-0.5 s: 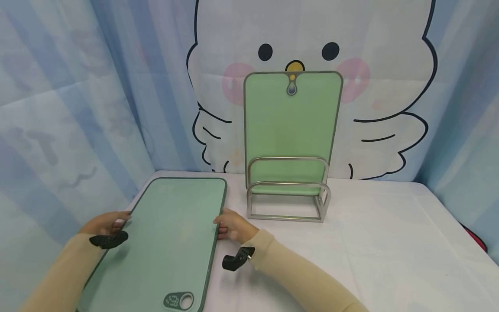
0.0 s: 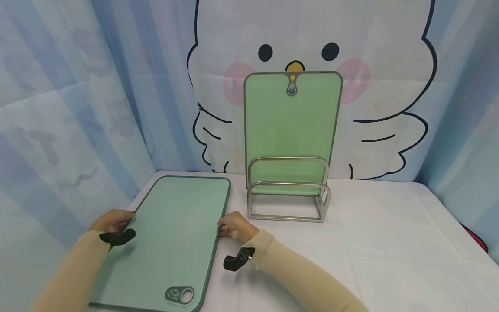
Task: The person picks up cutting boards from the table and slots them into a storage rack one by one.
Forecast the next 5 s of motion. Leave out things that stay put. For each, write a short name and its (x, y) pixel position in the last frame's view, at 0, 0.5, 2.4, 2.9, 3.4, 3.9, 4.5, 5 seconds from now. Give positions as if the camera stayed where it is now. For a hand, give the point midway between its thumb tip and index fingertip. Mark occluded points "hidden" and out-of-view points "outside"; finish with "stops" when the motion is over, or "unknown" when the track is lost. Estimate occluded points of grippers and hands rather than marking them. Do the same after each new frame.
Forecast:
large gray-green cutting board: (172, 230) (172, 227) (153, 161) (161, 145) (180, 144) (189, 141) (205, 138) (210, 138)
left hand: (139, 214) (138, 212) (95, 162) (102, 153) (125, 150) (136, 146) (153, 145) (158, 148)
right hand: (221, 222) (221, 219) (215, 157) (224, 148) (243, 146) (251, 146) (265, 144) (269, 144)

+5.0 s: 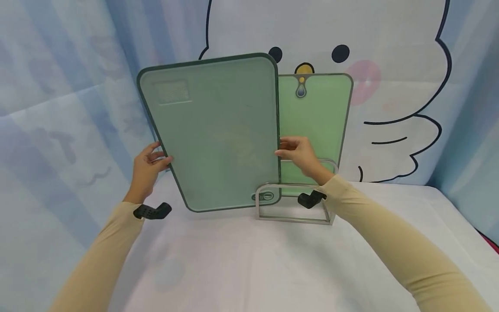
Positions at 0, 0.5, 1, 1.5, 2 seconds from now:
large gray-green cutting board: (220, 139) (227, 137) (238, 135) (252, 134) (267, 134)
left hand: (170, 148) (180, 149) (192, 148) (203, 146) (216, 143)
right hand: (278, 146) (287, 146) (297, 146) (307, 146) (323, 147)

